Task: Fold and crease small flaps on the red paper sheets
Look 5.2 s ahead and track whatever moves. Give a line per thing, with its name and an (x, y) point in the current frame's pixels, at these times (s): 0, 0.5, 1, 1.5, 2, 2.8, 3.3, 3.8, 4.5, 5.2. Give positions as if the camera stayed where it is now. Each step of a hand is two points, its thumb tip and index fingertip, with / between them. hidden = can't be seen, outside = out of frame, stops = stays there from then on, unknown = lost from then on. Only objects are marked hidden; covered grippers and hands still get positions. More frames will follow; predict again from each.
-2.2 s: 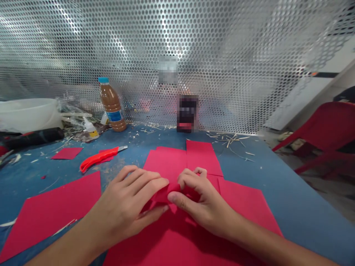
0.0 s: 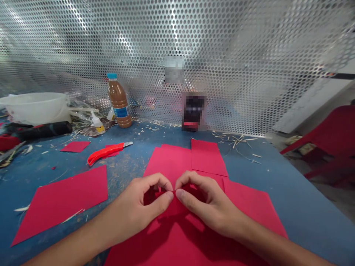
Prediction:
small red paper piece: (174, 201) (175, 208) (175, 207) (174, 204) (174, 188) (171, 190) (170, 189) (169, 189) (168, 191) (171, 189)
left hand: (170, 191)/(169, 199) (166, 199)/(169, 207) (166, 197)/(170, 206) (166, 191)/(166, 197) (159, 182)/(166, 177) (162, 195)/(167, 196) (159, 194)/(165, 196) (158, 194)/(162, 194) (151, 194)/(163, 196) (157, 200)/(170, 196)
right hand: (178, 190)/(177, 196) (183, 202)/(182, 208) (180, 196)/(180, 204) (179, 191)/(176, 198) (188, 178)/(180, 165) (188, 196)/(175, 188) (188, 195)/(175, 188) (189, 196)/(176, 189) (187, 201)/(174, 179) (187, 212)/(171, 184)

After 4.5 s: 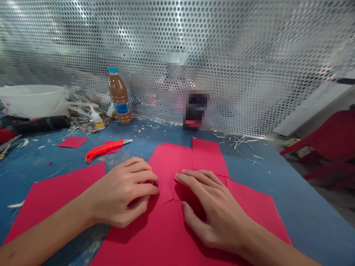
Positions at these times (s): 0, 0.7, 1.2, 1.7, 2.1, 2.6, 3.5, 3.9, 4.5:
small red paper piece: (169, 190) (171, 189) (177, 189) (175, 190) (173, 183) (134, 152) (120, 157) stops
orange utility knife: (108, 148) (108, 148) (108, 148) (108, 148) (108, 148) (108, 148) (106, 145) (97, 138) (112, 153)
left hand: (151, 193)/(163, 195) (157, 199)/(170, 196) (166, 184)/(163, 179) (167, 182)/(162, 186) (161, 173)/(161, 173) (130, 147)/(128, 150) (104, 144)/(111, 136) (100, 135)/(112, 135) (118, 166)/(113, 160)
right hand: (187, 201)/(175, 178) (187, 212)/(171, 184) (185, 185)/(183, 171) (183, 186)/(182, 194) (180, 181)/(180, 185) (180, 183)/(178, 189) (179, 189)/(177, 196) (179, 189)/(177, 196) (180, 186)/(181, 196)

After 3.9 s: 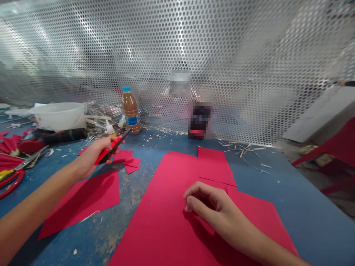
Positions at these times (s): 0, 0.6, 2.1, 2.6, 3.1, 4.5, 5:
small red paper piece: (133, 164) (133, 164) (132, 157) stops
orange utility knife: (112, 148) (124, 162) (122, 152) (122, 156) (117, 158) stops
red paper sheet: (260, 218) (260, 218) (260, 218) (260, 218) (260, 218) (267, 239) (206, 195)
left hand: (114, 145)/(124, 145) (128, 174)/(125, 168) (129, 154)/(123, 154) (131, 155)/(127, 154) (117, 144)/(116, 146) (173, 214)/(166, 220) (182, 210)/(172, 207)

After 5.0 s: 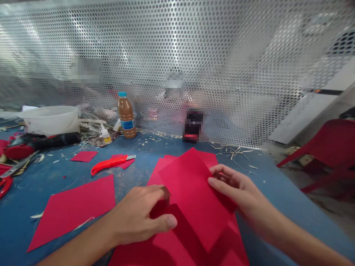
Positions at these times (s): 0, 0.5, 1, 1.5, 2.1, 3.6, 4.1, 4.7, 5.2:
red paper sheet: (197, 197) (171, 185) (187, 190) (191, 204) (193, 205) (194, 203) (194, 203) (194, 206) (193, 207)
left hand: (177, 212)/(167, 210) (161, 174)/(147, 185) (181, 208)/(179, 191) (179, 202)/(167, 215) (179, 203)/(169, 219) (177, 203)/(173, 216) (177, 196)/(174, 205) (177, 198)/(170, 210) (176, 196)/(169, 209)
right hand: (210, 176)/(211, 178) (195, 207)/(195, 172) (190, 200)/(185, 189) (185, 205)/(179, 195) (184, 204)/(180, 198) (188, 195)/(186, 198) (187, 199)/(183, 197) (184, 205)/(181, 197) (196, 186)/(201, 198)

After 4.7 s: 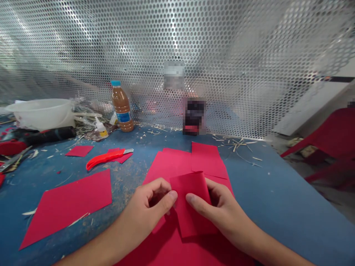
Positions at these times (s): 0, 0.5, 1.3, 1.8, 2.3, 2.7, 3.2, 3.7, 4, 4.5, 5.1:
red paper sheet: (194, 205) (191, 206) (186, 212) (176, 212) (176, 212) (177, 212) (176, 211) (176, 210) (178, 211) (178, 215) (175, 214)
left hand: (176, 192)/(169, 204) (175, 190)/(168, 204) (171, 190)/(163, 203) (162, 196)/(155, 207) (162, 196)/(156, 207) (161, 196)/(156, 206) (159, 195)/(159, 197) (165, 205)/(179, 209) (163, 205)/(177, 211) (167, 212)/(177, 213) (143, 212)/(153, 223)
right hand: (183, 200)/(180, 191) (197, 180)/(201, 192) (195, 176)/(201, 193) (190, 195)/(187, 201) (190, 193)/(187, 196) (190, 194)/(186, 194) (190, 195)/(185, 195) (190, 197)/(191, 199) (193, 216)/(191, 203) (192, 241)/(184, 208) (194, 247)/(186, 206)

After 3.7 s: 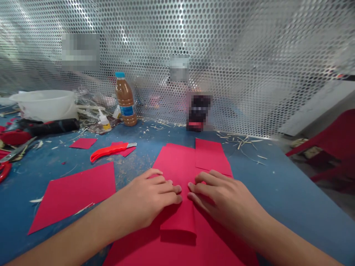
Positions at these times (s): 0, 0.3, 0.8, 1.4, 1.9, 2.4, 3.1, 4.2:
left hand: (168, 199)/(182, 203) (166, 199)/(180, 205) (171, 206)/(180, 207) (147, 204)/(156, 215) (151, 213)/(154, 223) (155, 223)/(153, 226) (155, 223)/(150, 229) (150, 217)/(144, 229)
right hand: (193, 192)/(194, 194) (195, 210)/(194, 198) (194, 233)/(187, 202) (197, 239)/(189, 200) (192, 247)/(170, 211) (186, 227)/(172, 206) stops

